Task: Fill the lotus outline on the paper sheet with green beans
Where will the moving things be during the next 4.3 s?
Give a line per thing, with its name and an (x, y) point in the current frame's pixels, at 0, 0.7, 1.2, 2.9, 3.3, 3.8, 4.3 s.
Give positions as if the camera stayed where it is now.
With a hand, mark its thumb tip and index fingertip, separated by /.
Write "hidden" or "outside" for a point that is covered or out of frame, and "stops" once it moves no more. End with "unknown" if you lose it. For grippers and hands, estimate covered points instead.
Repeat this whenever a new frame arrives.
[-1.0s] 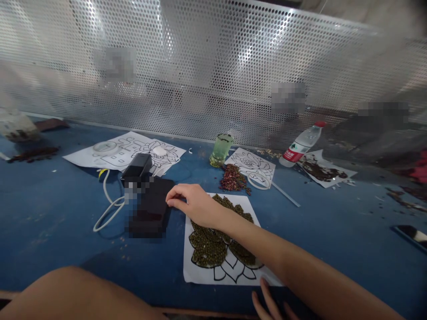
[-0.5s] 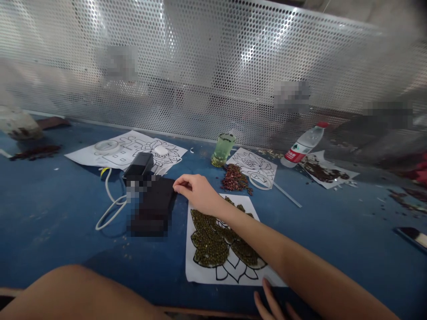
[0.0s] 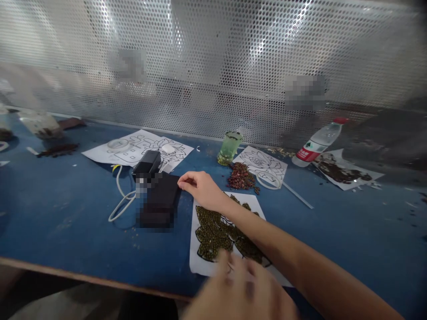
green bean: (179, 183) (176, 182) (185, 179) (268, 259) (268, 260) (267, 260) (258, 265)
left hand: (236, 278)/(240, 259) (162, 215)/(150, 185) (162, 215)/(150, 185) outside outside outside outside
right hand: (179, 185)/(178, 188) (176, 183)/(175, 186) (186, 179)/(184, 183) (278, 263)/(268, 267) (278, 260)/(270, 264) (276, 263)/(266, 267) (270, 268)/(257, 274)

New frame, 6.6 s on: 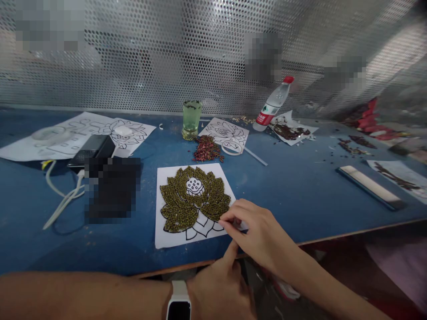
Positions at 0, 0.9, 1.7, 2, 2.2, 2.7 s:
left hand: (238, 275)/(239, 273) (251, 283)/(235, 276) (249, 276)/(232, 269) (248, 278)/(232, 271) (250, 277)/(234, 271) (250, 276)/(235, 265)
right hand: (225, 219)/(224, 228) (224, 218)/(216, 216) (232, 227)/(223, 228) (230, 228)/(220, 227) (230, 227)/(219, 225) (229, 228)/(216, 225)

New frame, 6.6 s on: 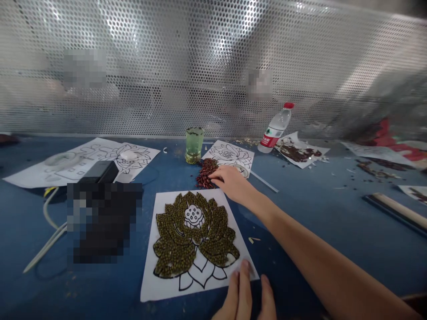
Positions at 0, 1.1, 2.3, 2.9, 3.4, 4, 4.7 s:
green bean: hidden (212, 184) (231, 249) (229, 257) (229, 257) (226, 253) hidden
right hand: (212, 179)/(205, 181) (212, 184)/(213, 188) (233, 247)/(229, 254) (231, 254)/(228, 263) (233, 252)/(228, 260) (237, 254)/(225, 259) (246, 252)/(228, 263)

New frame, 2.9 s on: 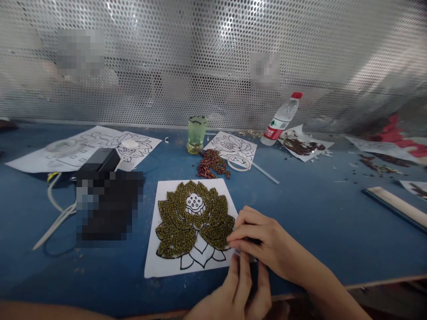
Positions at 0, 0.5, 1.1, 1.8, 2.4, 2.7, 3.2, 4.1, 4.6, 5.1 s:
left hand: (267, 308)/(290, 293) (269, 306)/(291, 293) (269, 309)/(290, 295) (267, 309)/(289, 294) (265, 307)/(289, 294) (266, 308)/(290, 293) (266, 307)/(290, 295) (266, 314)/(293, 307) (265, 310)/(292, 306) (266, 315)/(293, 309)
right hand: (230, 239)/(227, 247) (233, 238)/(227, 245) (236, 239)/(224, 244) (245, 237)/(227, 247) (244, 237)/(228, 247) (246, 237)/(226, 246) (242, 237)/(225, 249) (234, 245)/(223, 234) (237, 244)/(233, 256) (237, 235)/(227, 236)

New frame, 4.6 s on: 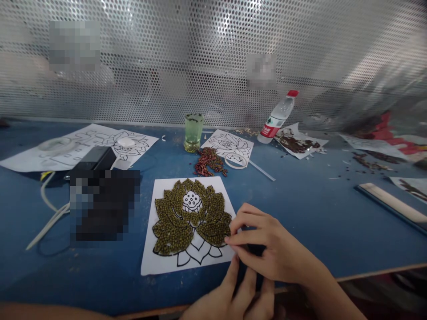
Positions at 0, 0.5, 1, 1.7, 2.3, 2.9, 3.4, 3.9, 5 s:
green bean: hidden hidden hidden hidden (213, 159) (216, 192) (229, 234) (233, 234) (228, 239)
left hand: (260, 303)/(286, 298) (261, 308)/(287, 302) (262, 306)/(269, 279) (260, 303)/(272, 280) (257, 303)/(271, 281) (259, 306)/(272, 281) outside/(286, 302) outside/(281, 302) outside/(282, 304)
right hand: (233, 240)/(229, 252) (233, 232)/(223, 232) (215, 166)/(214, 164) (216, 164)/(212, 166) (216, 160)/(212, 163) (217, 193)/(215, 194) (233, 233)/(229, 240) (239, 240)/(234, 245) (241, 245)/(232, 246)

